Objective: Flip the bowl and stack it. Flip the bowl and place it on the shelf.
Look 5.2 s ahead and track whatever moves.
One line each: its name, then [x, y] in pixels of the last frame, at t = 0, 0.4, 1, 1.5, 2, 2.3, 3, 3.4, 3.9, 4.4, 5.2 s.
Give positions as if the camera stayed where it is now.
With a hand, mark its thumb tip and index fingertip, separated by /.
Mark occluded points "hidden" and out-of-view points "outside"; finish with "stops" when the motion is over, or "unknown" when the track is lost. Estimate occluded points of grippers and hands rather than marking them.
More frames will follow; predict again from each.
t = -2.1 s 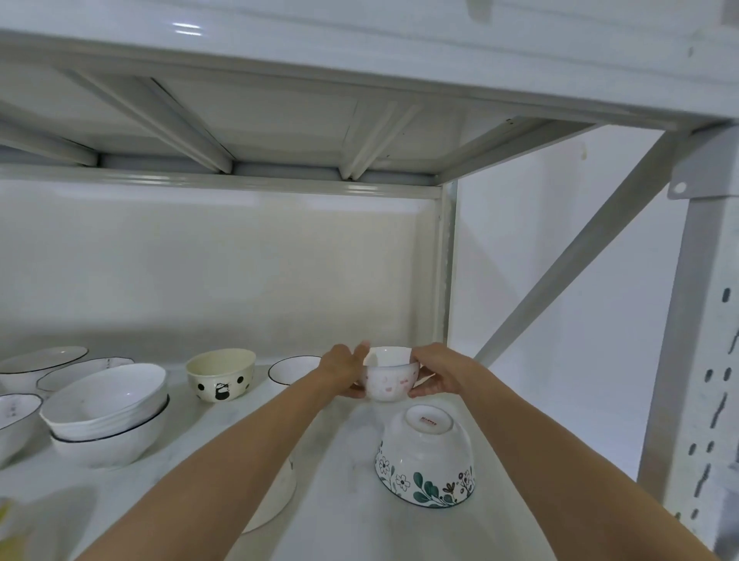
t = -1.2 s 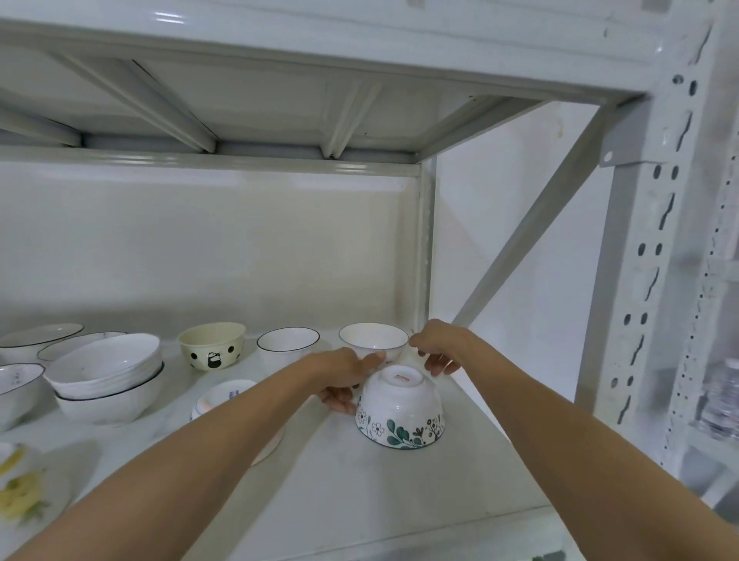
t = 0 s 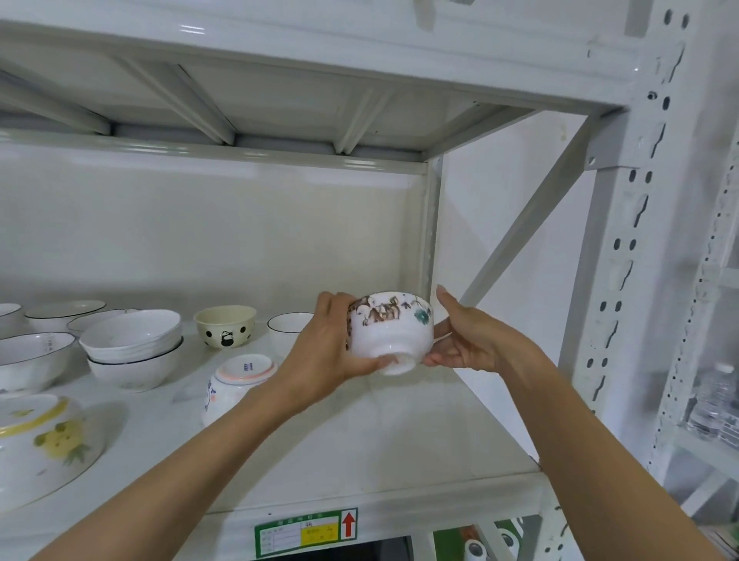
bowl with leaf and animal print: [389, 331] [388, 355] [380, 383] stops
pink-rimmed cartoon bowl: [239, 386] [239, 386] [239, 386] [239, 386] [247, 395] [241, 392] [235, 341] [237, 370] [260, 382] [270, 379] [270, 379]
left hand: [391, 361]/[361, 308] [361, 318]/[360, 350] [352, 379]/[355, 389] [270, 331]/[265, 326] [226, 359]/[213, 400] [224, 355]/[214, 391] [205, 367]/[195, 302] [195, 345]/[185, 383] [204, 367]/[208, 386] [166, 340]/[169, 349] outside
right hand: [434, 290]/[421, 346] [422, 341]/[406, 339] [424, 355]/[401, 355] [347, 316]/[342, 317] [269, 358]/[278, 378] [267, 364]/[273, 381] [263, 300]/[249, 352] [271, 357]/[256, 365] [280, 370]/[275, 364] [253, 320]/[257, 322] [32, 380]/[71, 440]

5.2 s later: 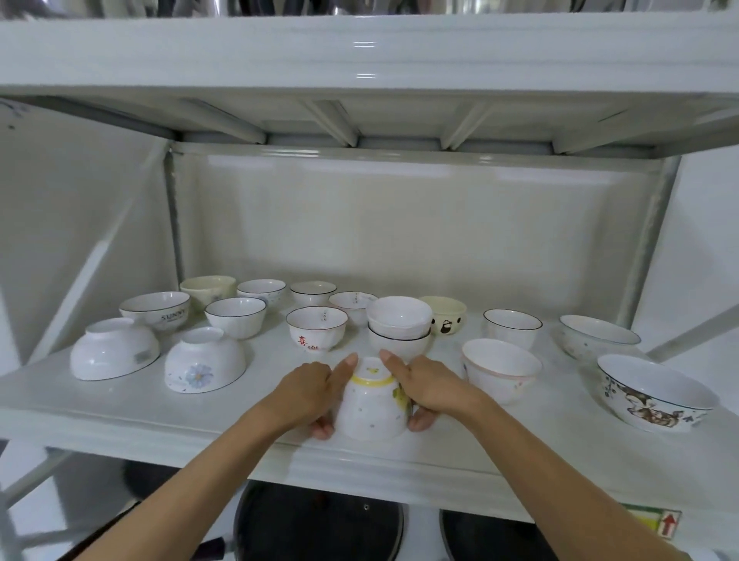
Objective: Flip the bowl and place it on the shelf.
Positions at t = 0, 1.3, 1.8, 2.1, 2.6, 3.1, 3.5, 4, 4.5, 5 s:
yellow-rimmed pineapple bowl: [373, 400] [377, 373] stops
dark-rimmed bowl with blue flower: [204, 360] [204, 360] [204, 360] [204, 360] [204, 360] [200, 361] [191, 342] [186, 314] [227, 352] [226, 352]
left hand: [354, 352]/[333, 404] [349, 347]/[356, 377] [353, 352]/[356, 372] [324, 339]/[325, 354] [212, 313]/[215, 309] [180, 327]/[177, 362] [177, 311]/[165, 328] [184, 335]/[174, 290] [204, 325]/[215, 347] [209, 333]/[220, 336]
right hand: [383, 347]/[406, 395] [412, 356]/[396, 358] [412, 354]/[406, 365] [400, 320]/[392, 326] [254, 319]/[254, 321] [215, 320]/[231, 360] [209, 306]/[225, 333] [239, 283]/[227, 327] [273, 342]/[263, 345] [270, 331]/[268, 348]

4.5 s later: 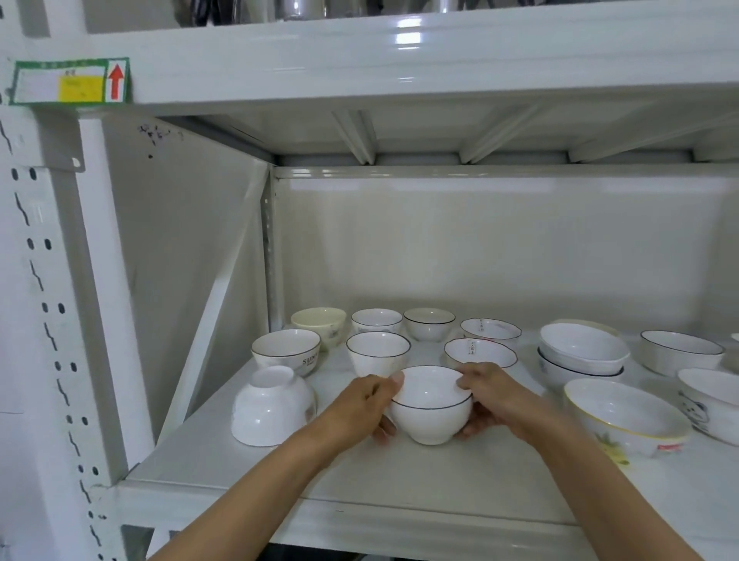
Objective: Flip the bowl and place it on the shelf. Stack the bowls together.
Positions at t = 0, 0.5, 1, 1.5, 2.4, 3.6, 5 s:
dark-rimmed bowl with blue flower: [430, 404] [434, 404] [413, 378] stops
white bowl with thin brown rim: [273, 406] [273, 406] [273, 406] [274, 406] [289, 385] [288, 335] [317, 306]
left hand: [401, 372]/[400, 396] [406, 381]/[399, 382] [272, 346]/[270, 343] [248, 368]/[245, 423] [283, 420]/[265, 358] [250, 321]/[270, 326] [296, 316]/[291, 320]
right hand: [465, 387]/[445, 389] [465, 374]/[461, 394] [350, 356]/[345, 368] [297, 364]/[302, 404] [325, 343]/[312, 388] [328, 317]/[320, 325] [342, 309]/[338, 308]

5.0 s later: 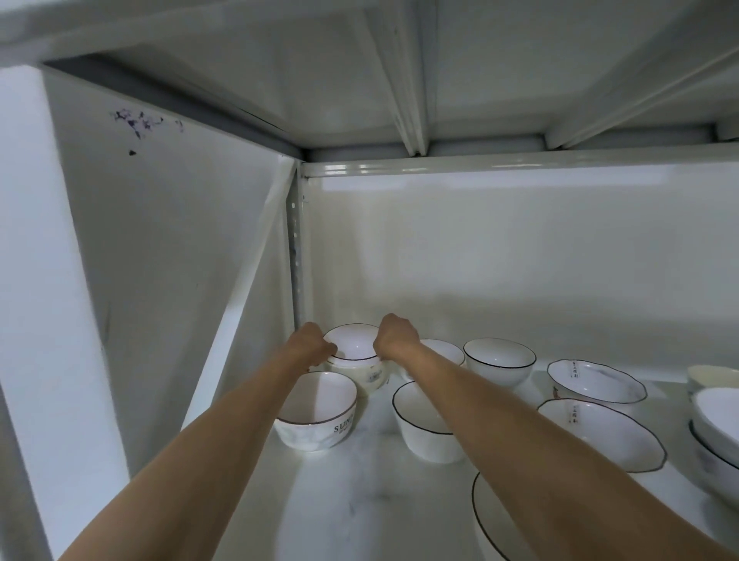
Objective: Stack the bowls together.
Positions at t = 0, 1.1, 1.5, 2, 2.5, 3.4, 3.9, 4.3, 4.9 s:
white bowl with thin brown rim: [354, 345] [352, 355] stops
white bowl with SUNNY lettering: [315, 409] [325, 338] [349, 314] [355, 333] stops
black-rimmed ribbed white bowl: [425, 426] [425, 426] [425, 426] [425, 426] [425, 426] [449, 326] [435, 339] [431, 350] [438, 363]
left hand: [328, 351]/[323, 355] [301, 311]/[291, 329] [321, 323]/[323, 324] [325, 334]/[325, 339] [376, 328]/[365, 346] [421, 322]/[419, 334] [420, 365]/[421, 357] [413, 377]/[417, 370] [485, 431]/[470, 458]
right hand: [387, 344]/[381, 341] [368, 312]/[362, 321] [392, 311]/[382, 314] [390, 340]/[385, 338] [412, 326]/[425, 343] [480, 328]/[473, 331] [468, 332]/[457, 327] [465, 347]/[462, 339] [452, 375]/[461, 389]

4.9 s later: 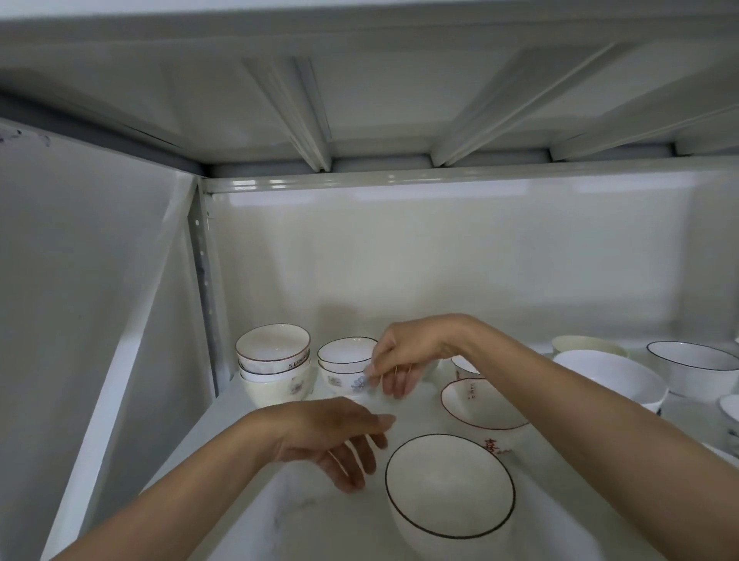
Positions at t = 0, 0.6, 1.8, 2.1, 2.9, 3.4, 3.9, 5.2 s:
dark-rimmed bowl with blue flower: [449, 496] [443, 489] [345, 324] [346, 337] stops
red-rimmed bowl with red characters: [485, 413] [485, 413] [485, 413] [485, 413] [485, 413] [489, 419] [446, 327] [421, 342]
left hand: [395, 418]/[385, 446] [427, 482]/[410, 520] [325, 355]/[332, 353] [327, 371]/[342, 365] [422, 387]/[415, 385] [470, 417]/[470, 421] [412, 321]/[413, 334] [417, 370]/[405, 351]
right hand: [366, 373]/[375, 385] [430, 453]/[429, 450] [381, 319]/[370, 324] [378, 329]/[376, 327] [441, 330]/[441, 337] [509, 403]/[511, 400] [458, 316]/[459, 317] [439, 332]/[439, 331]

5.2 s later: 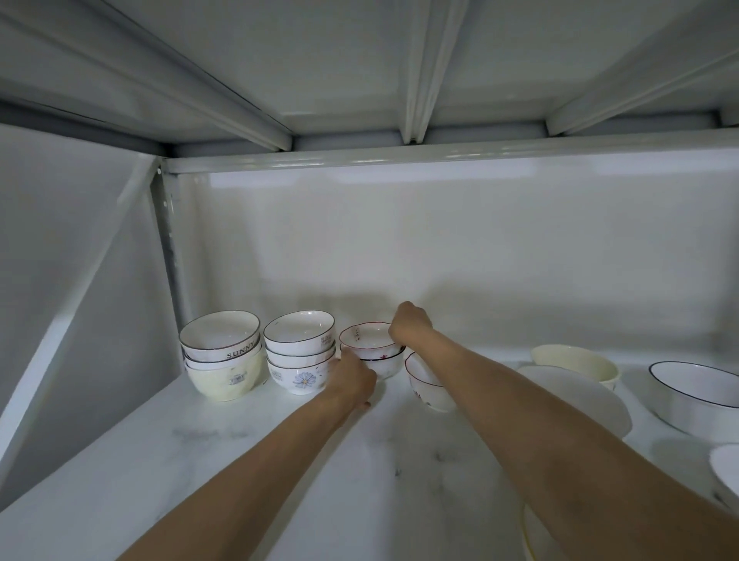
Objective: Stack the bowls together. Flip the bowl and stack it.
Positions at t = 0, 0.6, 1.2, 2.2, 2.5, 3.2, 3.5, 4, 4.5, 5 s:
yellow-rimmed pineapple bowl: [543, 538] [543, 538] [543, 538] [543, 538] [543, 538] [543, 538] outside outside [585, 373] [578, 396]
red-rimmed bowl with small markings: [428, 382] [444, 378] [377, 306] [369, 331] stops
left hand: [366, 370]/[356, 349] [427, 394]/[432, 391] [374, 334]/[363, 314] [371, 369]/[357, 342] [417, 388]/[417, 375] [572, 475]/[544, 526] [569, 505]/[542, 552] [543, 558]/[562, 552] [526, 370]/[514, 368] [508, 385]/[520, 371]
right hand: [404, 330]/[401, 329] [456, 367]/[476, 372] [420, 297]/[408, 300] [405, 323]/[402, 324] [433, 304]/[433, 310] [539, 369]/[548, 391] [611, 449]/[648, 472] [667, 540]/[631, 536] [622, 351]/[611, 357] [620, 371]/[615, 380]

